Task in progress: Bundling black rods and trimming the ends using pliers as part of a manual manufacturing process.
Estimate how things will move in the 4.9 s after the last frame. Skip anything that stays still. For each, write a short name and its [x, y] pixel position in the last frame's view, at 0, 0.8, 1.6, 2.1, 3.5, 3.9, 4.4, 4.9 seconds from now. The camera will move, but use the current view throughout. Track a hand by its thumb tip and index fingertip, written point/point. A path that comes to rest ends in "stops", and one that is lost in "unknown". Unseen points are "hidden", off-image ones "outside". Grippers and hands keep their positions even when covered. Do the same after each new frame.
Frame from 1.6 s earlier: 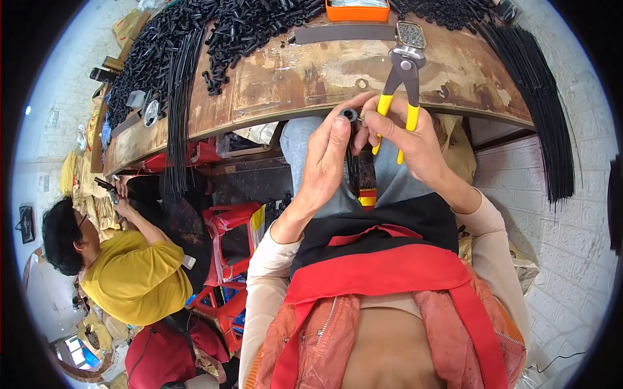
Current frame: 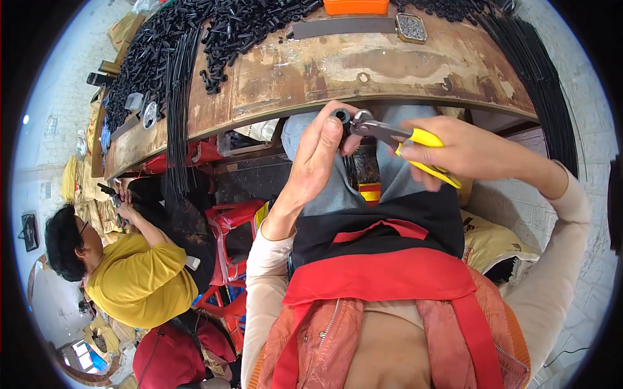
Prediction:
yellow-handled pliers: [407, 143] [470, 63] [474, 60] [497, 75] stops
black rod assembly with plastic hub: [349, 156] [212, 160] [287, 244] hidden hidden hidden hidden hidden
bundle of thin black rods: hidden hidden hidden hidden [553, 43] hidden outside outside
left hand: [333, 118]/[361, 123] [116, 26]/[141, 23] [287, 222]/[283, 219] [377, 171]/[393, 150] [365, 178]/[372, 169] [390, 182]/[401, 175] outside outside/[436, 15]
right hand: [402, 158]/[407, 167] [478, 62]/[473, 51] [483, 60]/[482, 47] [505, 77]/[503, 70] [551, 46]/[554, 57] unknown

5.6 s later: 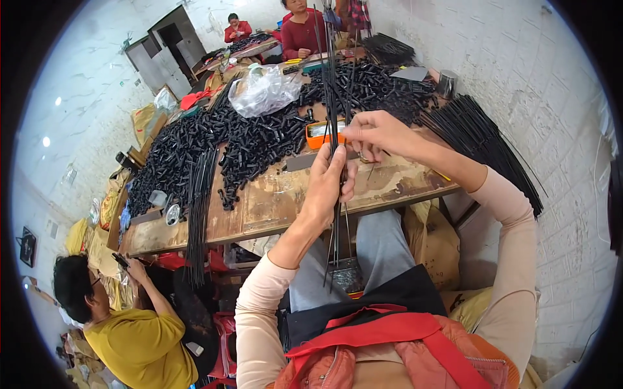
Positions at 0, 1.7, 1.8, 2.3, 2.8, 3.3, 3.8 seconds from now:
bundle of thin black rods: [335, 146] [308, 200] [305, 194] [296, 189] [324, 187] [294, 191] [308, 189]
left hand: [343, 148]/[349, 151] [318, 200]/[327, 189] [313, 190]/[320, 177] [300, 180]/[315, 177] [319, 194]/[332, 196] [296, 182]/[311, 180] [302, 178]/[322, 176]
right hand: [348, 128]/[354, 136] [290, 117]/[293, 127] [294, 117]/[308, 129] [300, 126]/[287, 127] [418, 11]/[414, 20] [306, 116]/[311, 121] [286, 106]/[273, 123]

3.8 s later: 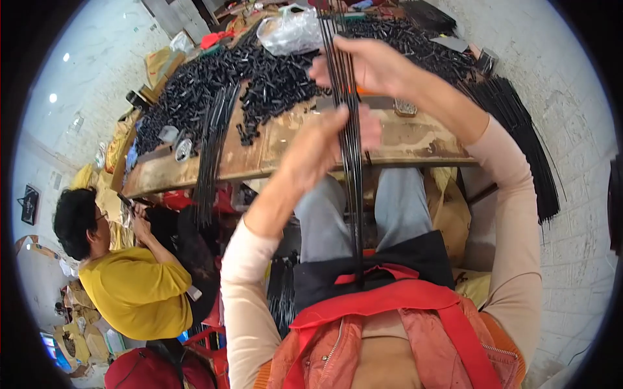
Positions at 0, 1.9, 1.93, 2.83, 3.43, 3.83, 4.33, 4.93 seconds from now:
bundle of thin black rods: [349, 126] [355, 134] [356, 133] [358, 116] [356, 130] stops
thin silver wire: hidden hidden hidden [364, 68] [376, 94] [366, 97] [368, 104] [369, 106]
left hand: [345, 112]/[364, 115] [354, 126]/[358, 118] [355, 128]/[359, 120] [365, 126]/[364, 103] [355, 110]/[360, 101] [355, 109]/[359, 100] [360, 115]/[364, 105] [359, 116]/[364, 106]
right hand: [337, 38]/[319, 54] [354, 165]/[346, 155] [356, 165]/[349, 154] [370, 68]/[367, 65] [397, 117]/[365, 97] [396, 115]/[367, 93] [390, 116]/[375, 101] [403, 113]/[391, 100]

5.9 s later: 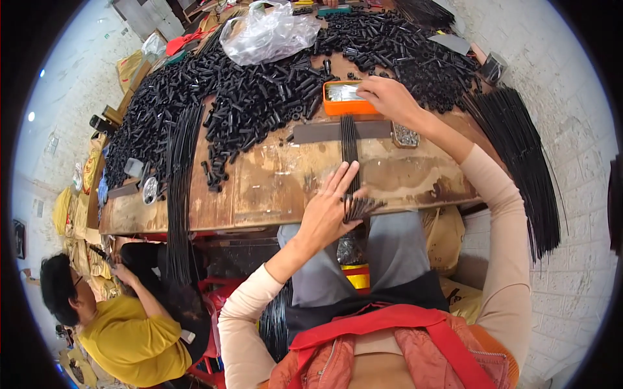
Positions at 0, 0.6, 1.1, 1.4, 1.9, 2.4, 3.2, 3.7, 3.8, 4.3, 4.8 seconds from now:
bundle of thin black rods: [351, 175] [350, 175] [353, 174] [350, 175] [350, 177] [348, 177] [350, 174] [350, 197] [350, 213] [350, 220] [351, 220]
thin silver wire: [360, 201] [350, 225] [349, 201] [340, 205] [326, 218] [331, 206] [342, 208] [357, 257] [350, 301] [332, 308] [337, 308]
thin silver wire: hidden hidden hidden hidden hidden hidden hidden [351, 82] [350, 95] [346, 121] [341, 121]
left hand: [357, 221]/[370, 183] [347, 219]/[375, 182] [362, 222]/[378, 181] [359, 219]/[373, 177] [360, 221]/[371, 181] [358, 220]/[371, 180] [359, 221]/[371, 180] [348, 214]/[369, 184] [340, 212]/[368, 185] stops
right hand: [362, 94]/[362, 93] [355, 81]/[354, 77] [361, 78]/[359, 76] [373, 120]/[362, 113] [371, 120]/[359, 115] [374, 114]/[373, 111] [353, 97]/[350, 93] [361, 83]/[361, 81] [362, 98]/[361, 95] [367, 119]/[355, 115] [358, 118]/[349, 113]

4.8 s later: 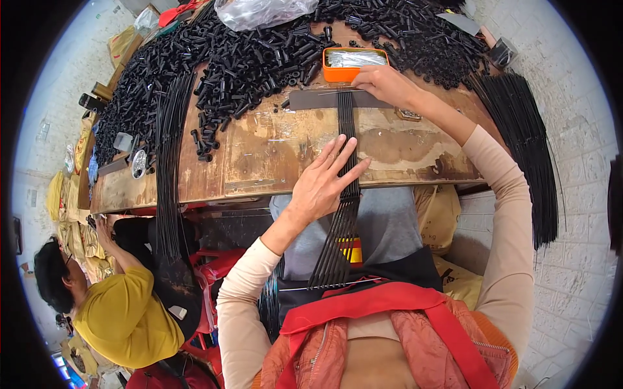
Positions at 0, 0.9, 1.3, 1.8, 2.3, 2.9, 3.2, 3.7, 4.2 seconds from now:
bundle of thin black rods: [349, 193] [350, 156] [396, 112] [383, 129] [377, 192] [356, 198] [357, 196] [349, 195] [348, 200]
thin silver wire: [331, 285] [346, 209] hidden hidden hidden hidden hidden hidden hidden
left hand: [336, 182]/[370, 159] [339, 138]/[349, 110] [365, 112]/[375, 116] [366, 150]/[366, 144] [377, 189]/[380, 165] [354, 255]/[357, 245] [302, 182]/[310, 180] [280, 84]/[277, 82] [191, 143]/[190, 140]
right hand: [361, 88]/[352, 82] [362, 212]/[335, 183] [421, 45]/[391, 51] [444, 95]/[453, 51] [398, 112]/[379, 130] [354, 211]/[347, 220] [350, 196]/[347, 192] [341, 193]/[340, 196] [340, 194]/[339, 197]

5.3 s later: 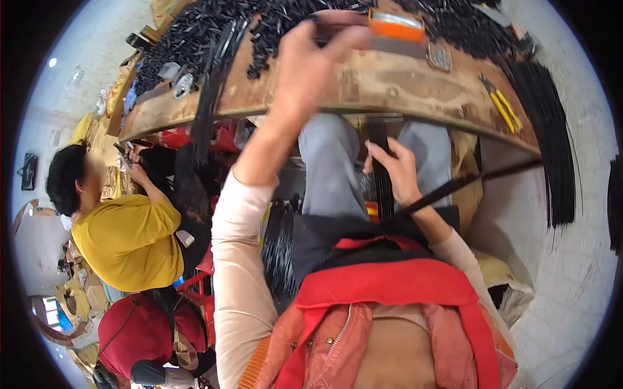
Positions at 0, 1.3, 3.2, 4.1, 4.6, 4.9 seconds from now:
bundle of thin black rods: [384, 190] [380, 180] [378, 177] [376, 178] stops
thin silver wire: hidden [379, 127] [372, 126] stops
thin silver wire: hidden [379, 121] [371, 121] stops
long black plastic sleeve: [326, 29] [327, 129] [323, 136] [336, 146] [323, 116] [349, 104]
left hand: [370, 53]/[369, 50] [344, 117]/[349, 117] [353, 132]/[353, 120] [348, 134]/[362, 133] [335, 96]/[351, 89] [357, 105]/[373, 106]
right hand: [373, 147]/[368, 151] [369, 155]/[366, 155] [367, 149]/[364, 145] [369, 153]/[361, 146] [368, 151]/[359, 141] [368, 151]/[358, 140]

